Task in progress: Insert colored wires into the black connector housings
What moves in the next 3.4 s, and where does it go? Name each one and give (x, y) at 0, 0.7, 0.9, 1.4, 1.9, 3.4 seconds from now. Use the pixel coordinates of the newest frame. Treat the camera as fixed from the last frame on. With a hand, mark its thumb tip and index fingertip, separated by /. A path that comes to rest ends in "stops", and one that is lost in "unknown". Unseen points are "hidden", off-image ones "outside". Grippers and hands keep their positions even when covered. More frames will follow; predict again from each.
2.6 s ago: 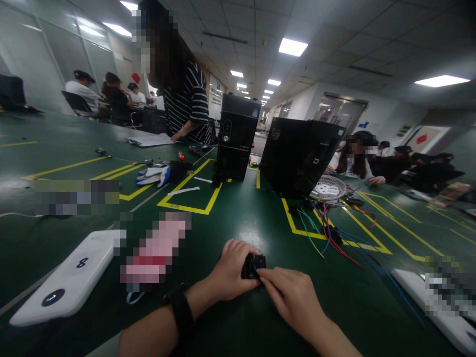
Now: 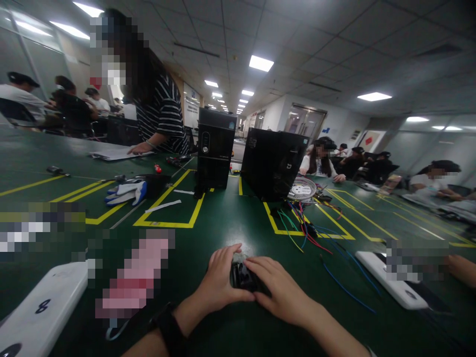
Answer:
black connector housing: (242, 276) (310, 269) (317, 269) (324, 270) (326, 271) (254, 203)
right hand: (259, 295)/(245, 265) (323, 278)/(310, 259) (330, 278)/(319, 259) (337, 280)/(329, 259) (325, 279)/(325, 257) (255, 205)/(257, 202)

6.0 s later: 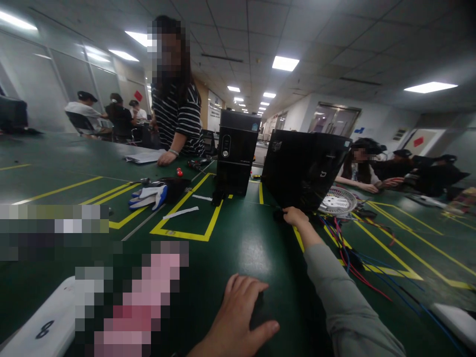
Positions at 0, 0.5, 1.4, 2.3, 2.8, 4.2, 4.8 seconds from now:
black connector housing with green wires: hidden hidden (314, 216) (262, 314) stops
left hand: (274, 327)/(271, 290) (275, 325)/(271, 289) (272, 321)/(267, 281) (269, 331)/(271, 303) stops

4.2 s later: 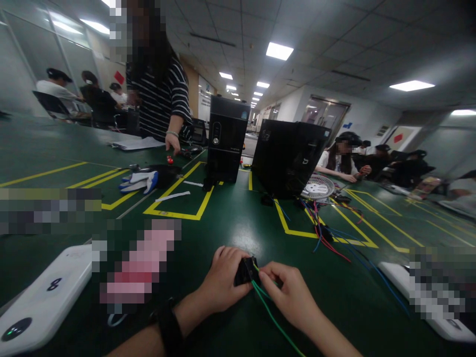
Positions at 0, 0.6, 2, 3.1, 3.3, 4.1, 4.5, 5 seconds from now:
right hand: (262, 273)/(262, 286) (267, 271)/(262, 271) (263, 271)/(259, 278) (262, 273)/(257, 279) (260, 276)/(256, 284) (262, 274)/(258, 280) (263, 275)/(257, 279) (261, 276)/(259, 285)

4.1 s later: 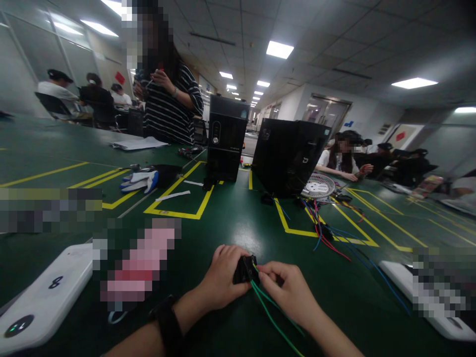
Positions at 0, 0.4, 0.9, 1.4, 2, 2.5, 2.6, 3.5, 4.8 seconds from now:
right hand: (261, 272)/(257, 279) (263, 273)/(257, 277) (260, 275)/(258, 284) (267, 273)/(263, 278) (258, 280)/(264, 299) (269, 269)/(264, 271) (268, 269)/(263, 272) (266, 272)/(263, 276) (259, 278)/(257, 284)

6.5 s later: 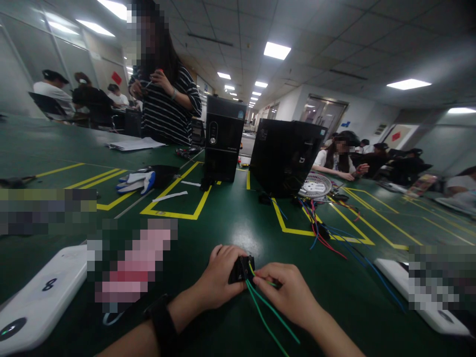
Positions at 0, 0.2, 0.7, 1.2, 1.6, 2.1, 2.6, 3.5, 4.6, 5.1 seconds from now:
yellow-green wire: (254, 271) (257, 271) (258, 268) (254, 269) (258, 267) (255, 271) (254, 271) (257, 272) (274, 195) (271, 197)
right hand: (257, 279)/(256, 285) (262, 277)/(261, 284) (263, 271)/(258, 274) (260, 277)/(257, 281) (264, 272)/(261, 275) (260, 277)/(258, 279) (259, 278)/(258, 285) (264, 275)/(264, 285) (274, 198)/(275, 196) (270, 201)/(272, 199)

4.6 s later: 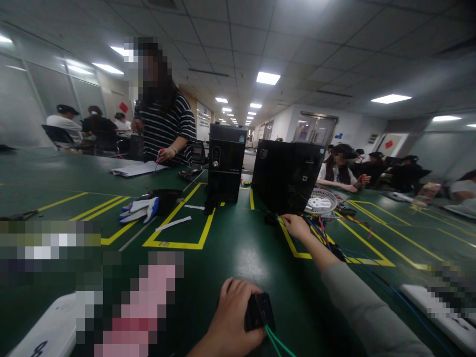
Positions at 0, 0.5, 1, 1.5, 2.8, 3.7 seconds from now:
yellow-green wire: (281, 218) (278, 220) (276, 218) hidden (297, 233) (297, 233)
right hand: (280, 219)/(282, 218) (277, 223)/(278, 221) (274, 222)/(276, 219) (272, 219)/(275, 216) (267, 331)/(271, 347) (273, 341)/(265, 324)

